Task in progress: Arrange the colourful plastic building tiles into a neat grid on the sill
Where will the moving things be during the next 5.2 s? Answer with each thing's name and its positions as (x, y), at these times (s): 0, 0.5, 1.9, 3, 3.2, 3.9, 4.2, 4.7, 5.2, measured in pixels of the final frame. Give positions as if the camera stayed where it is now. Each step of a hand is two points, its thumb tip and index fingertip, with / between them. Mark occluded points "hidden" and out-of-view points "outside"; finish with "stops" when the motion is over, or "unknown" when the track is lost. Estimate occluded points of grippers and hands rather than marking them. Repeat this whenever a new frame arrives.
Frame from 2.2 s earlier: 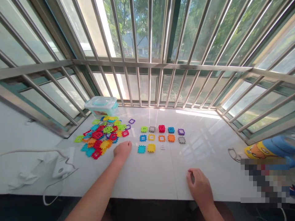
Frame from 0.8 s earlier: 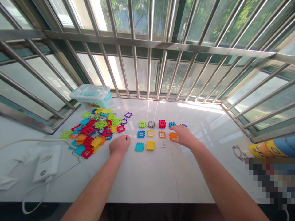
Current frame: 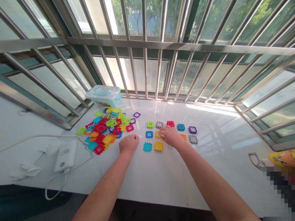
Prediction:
red window-pattern tile: (130, 128) (130, 128) (134, 133) (142, 158) (159, 169) (164, 168) (165, 168) (166, 165) (169, 158)
left hand: (134, 136)/(134, 140) (135, 136)/(134, 140) (134, 135)/(125, 130) (146, 165)/(144, 166) (164, 178)/(164, 179) (135, 137)/(135, 139) stops
right hand: (161, 136)/(158, 134) (152, 139)/(149, 138) (172, 170)/(169, 168) (172, 169)/(169, 168) (172, 169)/(169, 168) (171, 173)/(166, 162) (166, 173)/(169, 161) (164, 172)/(172, 161) (169, 163)/(175, 156)

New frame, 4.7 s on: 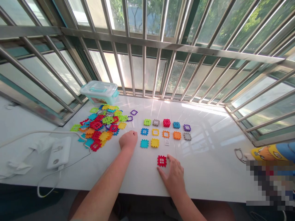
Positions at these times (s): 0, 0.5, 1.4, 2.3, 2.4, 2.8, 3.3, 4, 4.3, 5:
red window-pattern tile: (162, 161) (165, 154) (167, 122) stops
solid yellow tile: (122, 125) (122, 125) (122, 125) (122, 125) (122, 125) (128, 127) (132, 128) (151, 160) stops
left hand: (133, 133)/(133, 136) (133, 133)/(133, 136) (133, 133)/(133, 136) (133, 132)/(130, 132) (132, 132)/(126, 128) (132, 132)/(128, 129) (134, 131)/(128, 129) (149, 166)/(147, 159) (139, 147)/(137, 148) (134, 136)/(134, 138)
right hand: (160, 167)/(168, 156) (165, 159)/(171, 152) (166, 123)/(172, 119) (160, 151)/(163, 155) (159, 159)/(163, 164) (160, 159)/(164, 164) (161, 158)/(164, 163) (166, 154)/(166, 156) (162, 157)/(164, 157) (157, 165)/(157, 156)

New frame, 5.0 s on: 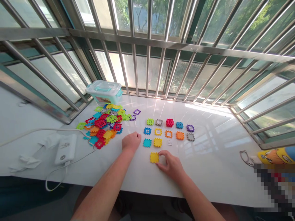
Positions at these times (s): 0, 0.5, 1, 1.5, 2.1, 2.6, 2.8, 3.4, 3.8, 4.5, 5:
solid yellow tile: (154, 158) (159, 141) stops
red window-pattern tile: (118, 127) (118, 127) (118, 127) (118, 127) (118, 127) (118, 126) (132, 127) (135, 129) (135, 131) (135, 151) (158, 166)
blue window-pattern tile: (119, 131) (119, 131) (119, 131) (119, 131) (119, 131) (124, 128) (126, 127) (134, 124) (131, 125) stops
left hand: (137, 135)/(137, 137) (137, 135)/(136, 137) (137, 134)/(136, 137) (137, 135)/(136, 137) (137, 134)/(136, 135) (126, 129)/(122, 126) (134, 128)/(132, 132) (137, 128)/(132, 125) (141, 130)/(134, 128) (137, 154)/(134, 149) (148, 160)/(147, 160)
right hand: (159, 164)/(159, 156) (163, 147)/(166, 140) (161, 148)/(164, 140) (161, 147)/(164, 140) (162, 147)/(164, 141) (163, 145)/(165, 142) (163, 145)/(165, 141) (164, 145)/(164, 142) (164, 144)/(164, 142) (166, 144)/(167, 144) (159, 173)/(161, 162)

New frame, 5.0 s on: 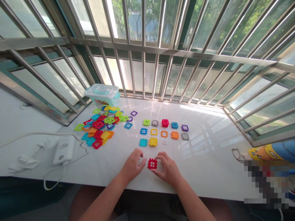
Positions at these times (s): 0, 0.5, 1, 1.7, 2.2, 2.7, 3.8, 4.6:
red window-pattern tile: (153, 164) (157, 160) (169, 127) (165, 122) stops
blue window-pattern tile: (128, 125) (128, 125) (128, 125) (128, 125) (128, 125) (129, 126) (170, 159) (172, 150)
left hand: (144, 159)/(143, 159) (130, 135)/(131, 138) (130, 135)/(130, 138) (130, 135)/(131, 138) (131, 134)/(127, 132) (132, 133)/(128, 129) (133, 133)/(128, 132) (133, 133)/(128, 132)
right hand: (153, 171)/(155, 160) (159, 166)/(159, 156) (169, 130)/(172, 119) (167, 124)/(167, 114) (161, 122)/(162, 116) (132, 127)/(133, 124) (168, 153)/(167, 151) (175, 155)/(178, 147)

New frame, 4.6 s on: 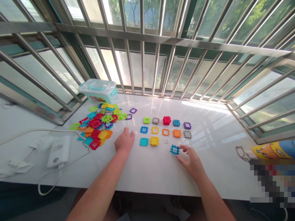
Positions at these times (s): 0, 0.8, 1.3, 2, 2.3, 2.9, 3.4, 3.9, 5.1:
blue window-pattern tile: (175, 150) (144, 129) (155, 125) (178, 121) stops
right hand: (178, 155)/(180, 146) (146, 133)/(148, 123) (157, 128)/(161, 121) (181, 124)/(185, 119) (180, 124)/(184, 119) (179, 125)/(181, 118) (178, 126)/(178, 118) (178, 125)/(179, 118) (180, 154)/(182, 162)

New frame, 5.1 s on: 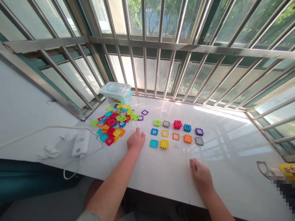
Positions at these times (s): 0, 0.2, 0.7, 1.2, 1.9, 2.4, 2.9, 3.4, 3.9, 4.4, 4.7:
solid yellow tile: (118, 133) (118, 133) (118, 133) (120, 134) (143, 159) (148, 161) (158, 149) (164, 143) stops
left hand: (142, 133)/(139, 131) (142, 133)/(139, 131) (133, 138)/(131, 133) (122, 141)/(122, 141) (142, 165)/(143, 155) (147, 168)/(149, 155) (158, 154)/(159, 144) (165, 148)/(165, 139) stops

